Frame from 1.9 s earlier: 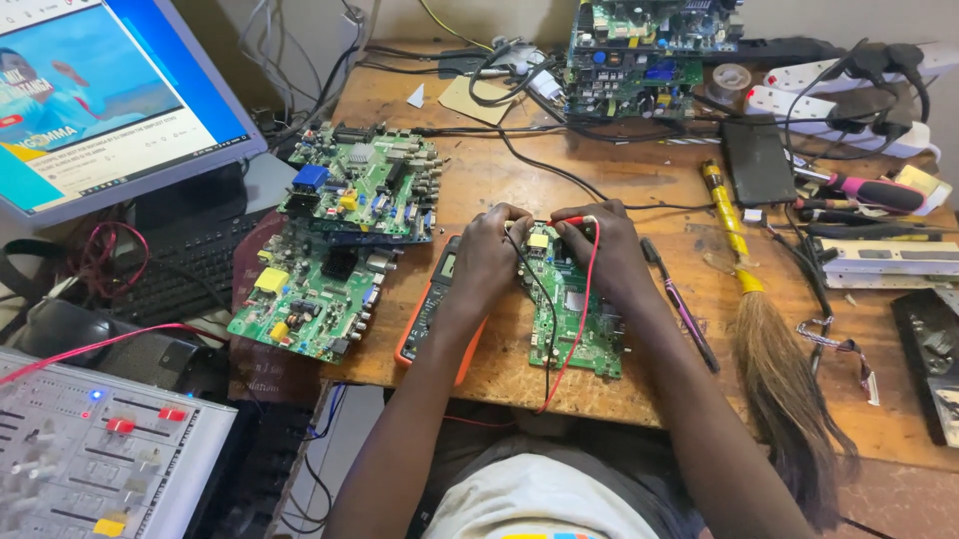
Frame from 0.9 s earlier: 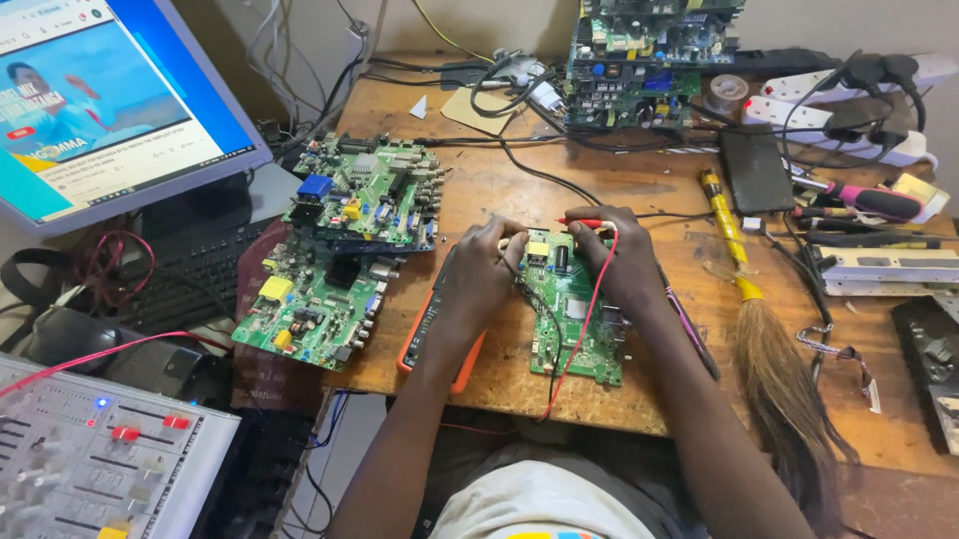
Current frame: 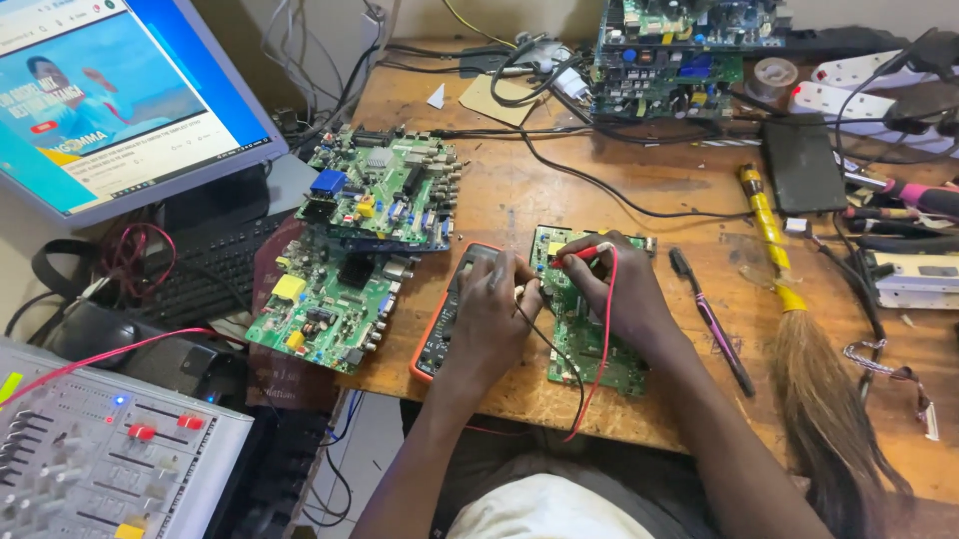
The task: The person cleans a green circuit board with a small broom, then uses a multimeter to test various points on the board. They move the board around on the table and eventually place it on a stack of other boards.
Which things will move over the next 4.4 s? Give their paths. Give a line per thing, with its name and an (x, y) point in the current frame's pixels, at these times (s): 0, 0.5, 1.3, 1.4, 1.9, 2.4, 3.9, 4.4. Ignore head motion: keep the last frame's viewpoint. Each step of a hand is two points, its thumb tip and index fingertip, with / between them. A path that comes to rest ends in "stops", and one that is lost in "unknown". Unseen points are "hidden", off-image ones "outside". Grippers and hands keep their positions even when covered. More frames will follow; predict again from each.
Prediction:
green circuit board with yellow transformer: (587, 317) (587, 317) (587, 317) (587, 317) (587, 317) (587, 317) (598, 329) (606, 341)
orange multimeter: (448, 311) (448, 311) (448, 311) (448, 311) (448, 311) (448, 311) (500, 278) (496, 277)
red multimeter probe: (578, 255) (581, 252) (582, 251) (581, 251) (580, 256) (578, 259) (597, 280) (701, 300)
black multimeter probe: (520, 292) (527, 267) (531, 258) (532, 259) (539, 265) hidden (490, 334) (544, 354)
left hand: (534, 285)/(527, 282) (538, 267)/(531, 265) (542, 261)/(533, 257) (542, 261)/(534, 257) (550, 266)/(539, 261) (563, 285)/(554, 269) (521, 319)/(494, 280) (607, 453)/(556, 371)
right hand: (564, 260)/(558, 251) (564, 253)/(559, 246) (563, 253)/(557, 245) (561, 255)/(557, 248) (561, 260)/(555, 254) (563, 267)/(555, 260) (581, 284)/(572, 278) (676, 298)/(671, 275)

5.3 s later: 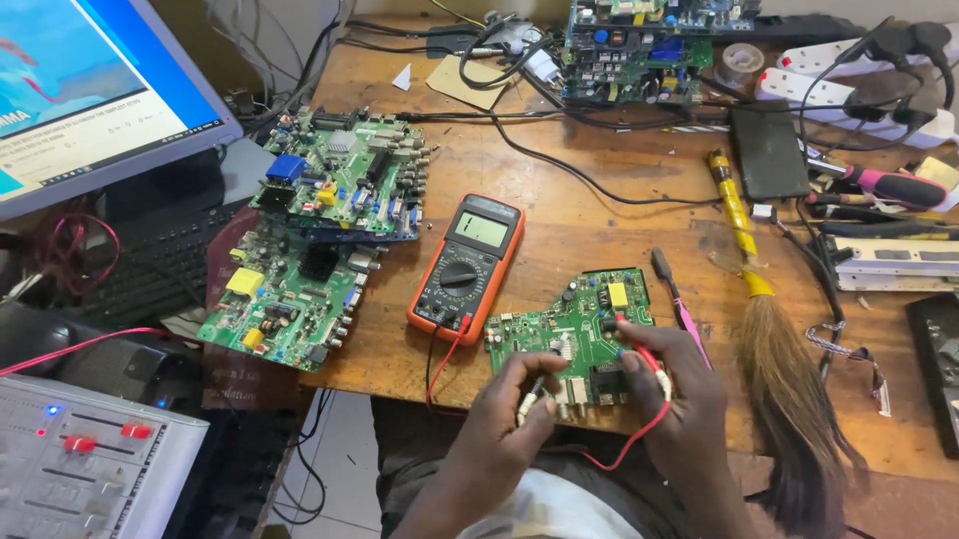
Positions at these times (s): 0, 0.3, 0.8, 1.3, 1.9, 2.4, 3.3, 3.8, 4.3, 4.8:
red multimeter probe: (641, 350) (605, 353) (597, 351) (596, 349) (600, 335) stops
black multimeter probe: (533, 392) (541, 375) (544, 363) (550, 366) (534, 327) stops
left hand: (552, 405)/(562, 366) (547, 392)/(559, 347) (554, 365)/(562, 342) (558, 370)/(568, 346) (540, 335)/(555, 319) (542, 328)/(553, 326) stops
right hand: (630, 357)/(622, 333) (598, 347)/(584, 327) (588, 349)/(589, 345) (586, 351)/(586, 345) (587, 334)/(584, 321) (586, 335)/(583, 327) (586, 334)/(583, 329) (586, 335)/(582, 328) (586, 331)/(582, 322) (595, 330)/(590, 321)

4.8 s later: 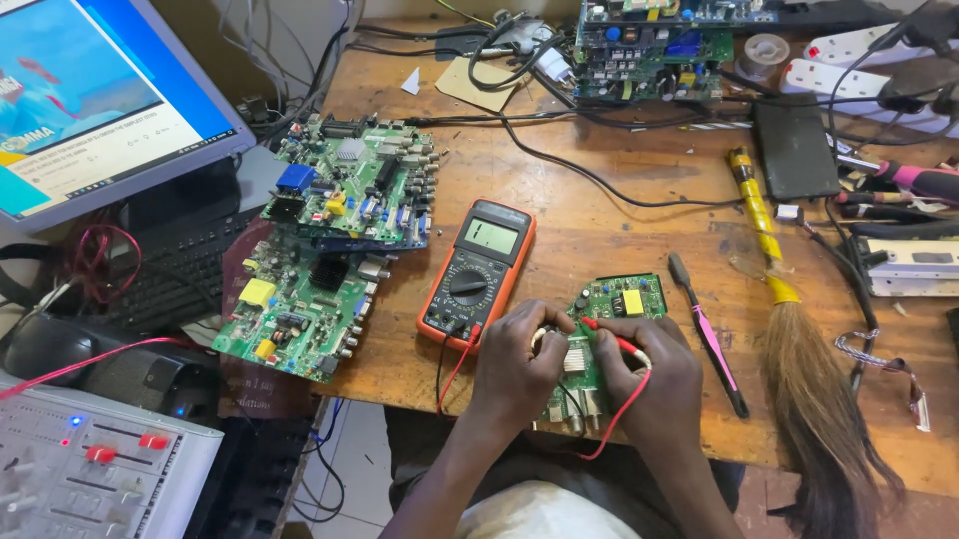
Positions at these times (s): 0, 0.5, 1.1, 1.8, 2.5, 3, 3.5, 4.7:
orange multimeter: (477, 274) (477, 274) (477, 274) (477, 274) (477, 274) (477, 274) (477, 274) (437, 298)
red multimeter probe: (616, 340) (733, 328) (727, 338) (743, 344) (765, 366) (673, 416) (494, 408) (432, 211)
black multimeter probe: (544, 331) (563, 364) (608, 373) (599, 373) (566, 393) (582, 415) (494, 319) (424, 176)
left hand: (553, 337)/(565, 336) (564, 379)/(583, 364) (622, 411)/(622, 383) (607, 412)/(613, 380) (565, 423)/(582, 396) (561, 428)/(601, 377) (470, 488)/(453, 367) (391, 319)/(373, 275)
right hand: (607, 336)/(602, 328) (731, 336)/(729, 318) (711, 350)/(709, 328) (722, 347)/(719, 322) (767, 367)/(748, 342) (674, 411)/(639, 403) (506, 362)/(486, 335) (454, 204)/(446, 181)

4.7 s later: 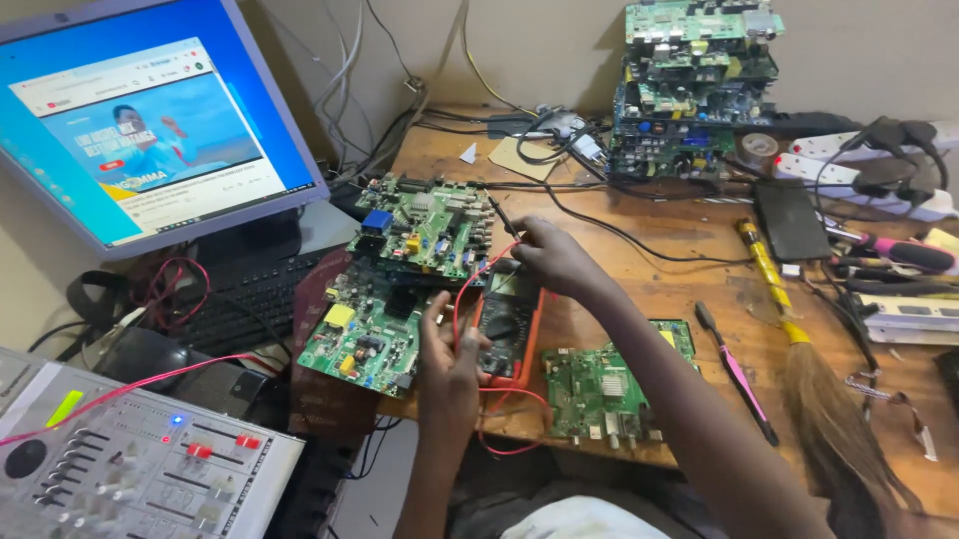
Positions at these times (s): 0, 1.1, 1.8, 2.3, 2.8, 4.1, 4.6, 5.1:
green circuit board with yellow transformer: (617, 386) (654, 371) (693, 299) (633, 293) (629, 289) (560, 131) stops
red multimeter probe: (512, 247) (560, 285) stops
black multimeter probe: (505, 220) (525, 240) stops
left hand: (477, 333)/(456, 298) (657, 452)/(642, 321) (632, 313)/(630, 292) (636, 350)/(608, 308) (640, 346)/(611, 307) (533, 153)/(535, 134) (536, 146)/(525, 132) (523, 192)/(505, 172)
right hand: (520, 246)/(509, 229) (741, 381)/(741, 343) (817, 298)/(802, 271) (693, 321)/(691, 289) (718, 288)/(696, 262) (582, 165)/(585, 165) (580, 157)/(587, 160) (558, 184)/(566, 179)

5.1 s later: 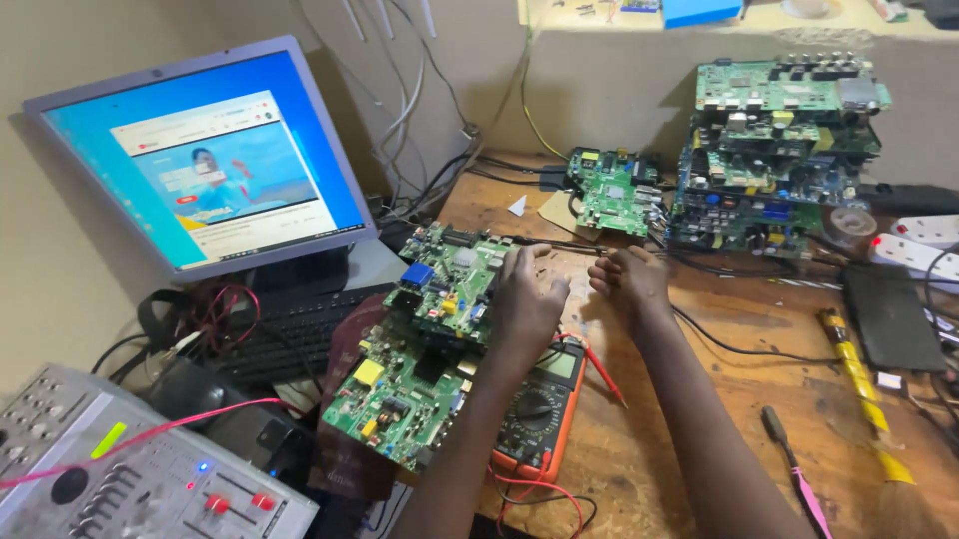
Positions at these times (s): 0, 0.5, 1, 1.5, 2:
green circuit board with blue heatsink: (454, 280) (463, 285) (460, 283) (488, 264) (640, 347)
left hand: (563, 278)/(547, 251) (433, 297)/(394, 284) (431, 302)/(385, 275) (453, 311)/(391, 291) (641, 434)/(653, 400)
right hand: (607, 255)/(616, 249) (482, 294)/(501, 283) (472, 295)/(486, 283) (529, 302)/(550, 274) (700, 446)/(712, 394)

